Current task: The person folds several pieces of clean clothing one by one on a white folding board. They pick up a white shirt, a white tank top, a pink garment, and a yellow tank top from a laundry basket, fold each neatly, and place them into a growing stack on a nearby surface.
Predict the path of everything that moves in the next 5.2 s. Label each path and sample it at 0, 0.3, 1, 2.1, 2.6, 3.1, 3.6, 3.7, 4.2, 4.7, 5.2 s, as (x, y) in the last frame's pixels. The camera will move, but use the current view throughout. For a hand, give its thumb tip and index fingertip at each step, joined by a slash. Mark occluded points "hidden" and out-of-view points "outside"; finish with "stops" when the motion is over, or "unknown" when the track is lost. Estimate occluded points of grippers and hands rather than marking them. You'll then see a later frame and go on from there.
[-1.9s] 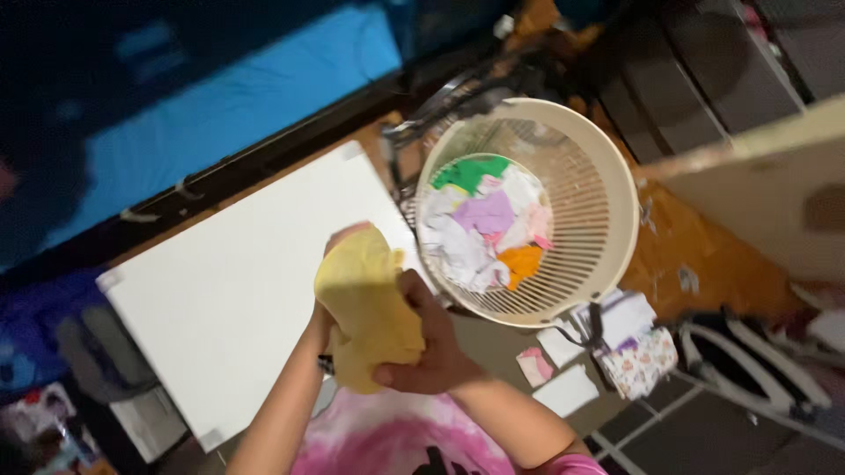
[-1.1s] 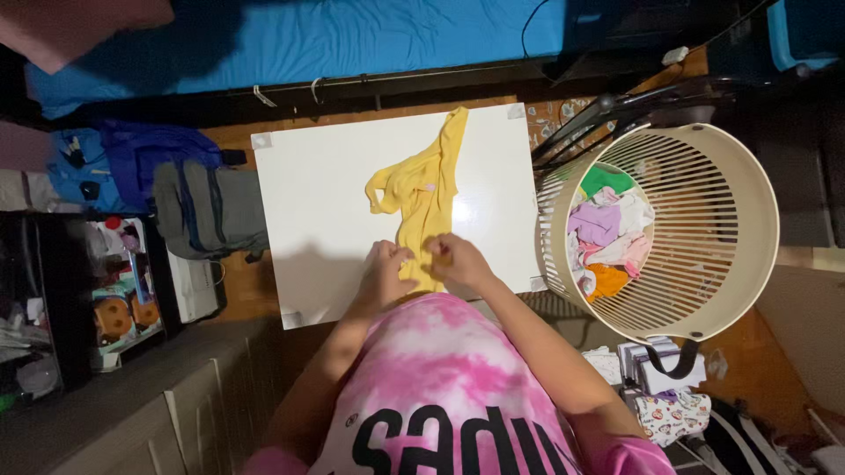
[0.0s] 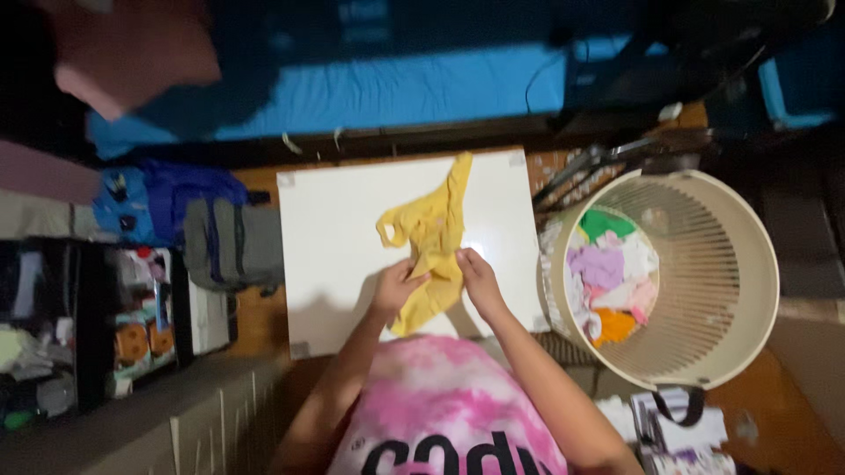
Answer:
yellow tank top: (432, 248) (430, 263) (448, 264) (446, 264) (452, 256) (444, 251) (438, 255) (428, 263) (424, 261) (429, 249) (423, 254)
left hand: (429, 275)/(430, 265) (415, 265)/(422, 254) (424, 259)/(431, 250) (418, 261)/(420, 249) (446, 282)/(446, 255) (404, 228)/(429, 229) (436, 276)/(443, 274) (433, 294)/(441, 261) (395, 279)/(379, 266) (383, 263)/(383, 248) (339, 224)/(342, 223)
right hand: (459, 255)/(452, 263) (440, 289)/(443, 247) (463, 262)/(456, 243) (461, 258)/(458, 237) (478, 245)/(469, 231) (480, 236)/(491, 231) (460, 232)/(449, 227) (453, 273)/(446, 264) (476, 284)/(475, 266) (484, 231)/(486, 238) (496, 257)/(513, 247)

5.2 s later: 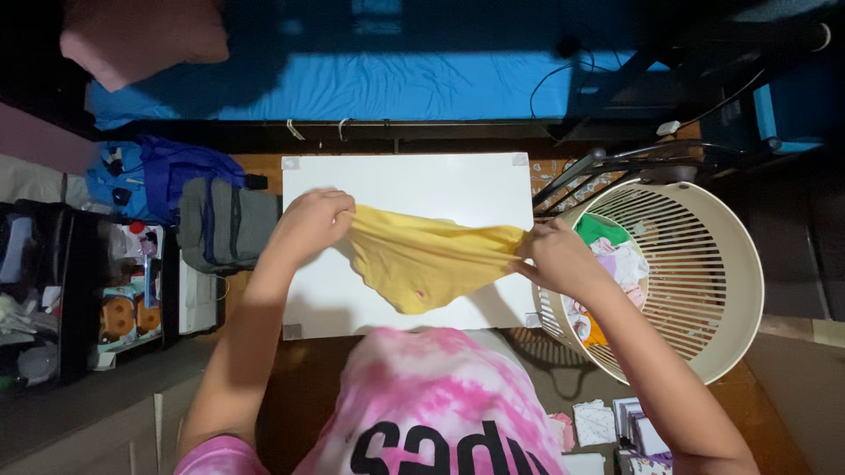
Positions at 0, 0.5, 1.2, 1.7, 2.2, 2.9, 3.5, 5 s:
yellow tank top: (430, 253) (457, 227) (436, 215) (423, 224) (432, 145) (419, 229) (420, 241) (437, 241)
left hand: (348, 211)/(352, 211) (471, 258)/(448, 228) (361, 177)/(372, 154) (308, 175)/(309, 167) (268, 134)/(260, 119) (350, 288)/(342, 276) (400, 321)/(387, 275) (405, 196)/(405, 204)
right hand: (503, 267)/(522, 258) (488, 211)/(466, 215) (476, 277)/(472, 240) (514, 263)/(526, 256) (589, 132)/(602, 91) (469, 302)/(468, 285) (441, 297)/(445, 263) (398, 276)/(404, 225)

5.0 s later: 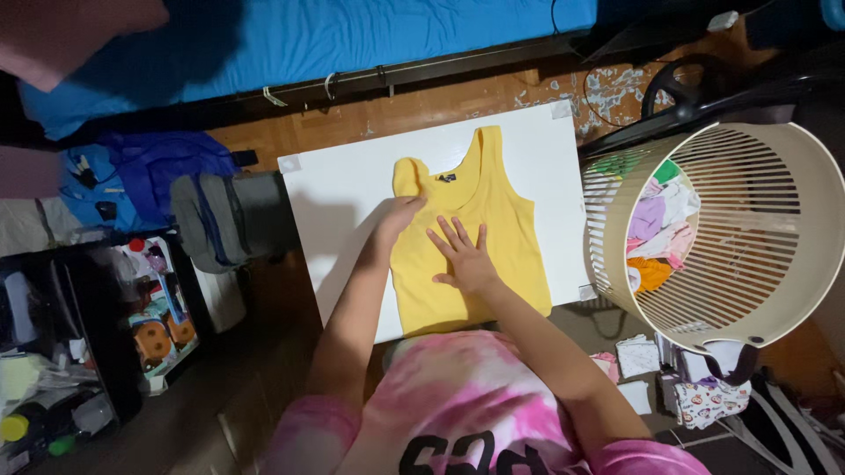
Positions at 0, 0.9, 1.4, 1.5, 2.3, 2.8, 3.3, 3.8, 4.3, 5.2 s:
yellow tank top: (466, 237) (457, 243) (460, 241) (461, 240) (465, 237) (469, 240) (476, 245) (482, 261) (483, 192) (481, 231)
left hand: (421, 196)/(422, 202) (408, 237)/(388, 223) (385, 246)/(376, 229) (398, 246)/(395, 231) (461, 264)/(455, 236) (433, 266)/(428, 250) (438, 267)/(434, 251) (425, 267)/(423, 264) (423, 238)/(420, 238) (424, 258)/(412, 256)
right hand: (434, 283)/(429, 230) (439, 272)/(441, 232) (465, 255)/(467, 223) (456, 257)/(457, 225) (494, 259)/(497, 228) (535, 232)/(545, 232) (555, 231)/(558, 218) (563, 231)/(563, 217) (586, 206)/(600, 188) (500, 252)/(492, 239)

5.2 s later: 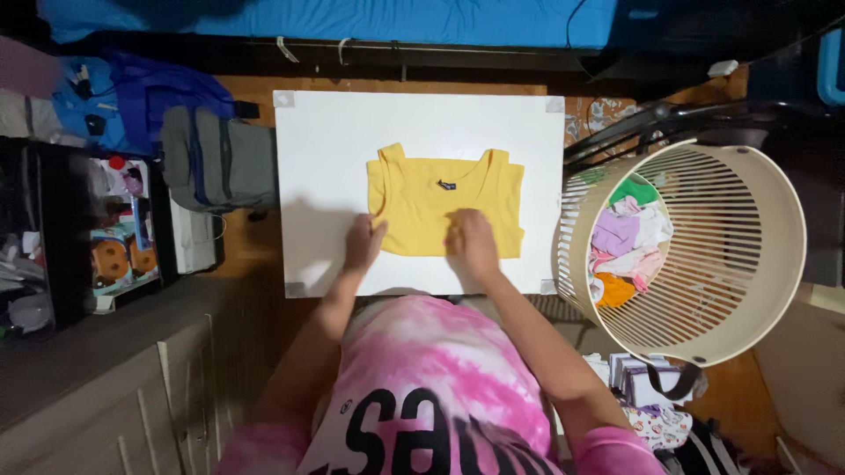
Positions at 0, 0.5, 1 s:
yellow tank top: (445, 208) (454, 219) (462, 220)
left hand: (385, 225)/(374, 221) (395, 219)/(376, 204) (402, 176)/(391, 161)
right hand: (457, 231)/(451, 216) (438, 238)/(442, 208) (432, 236)/(434, 206)

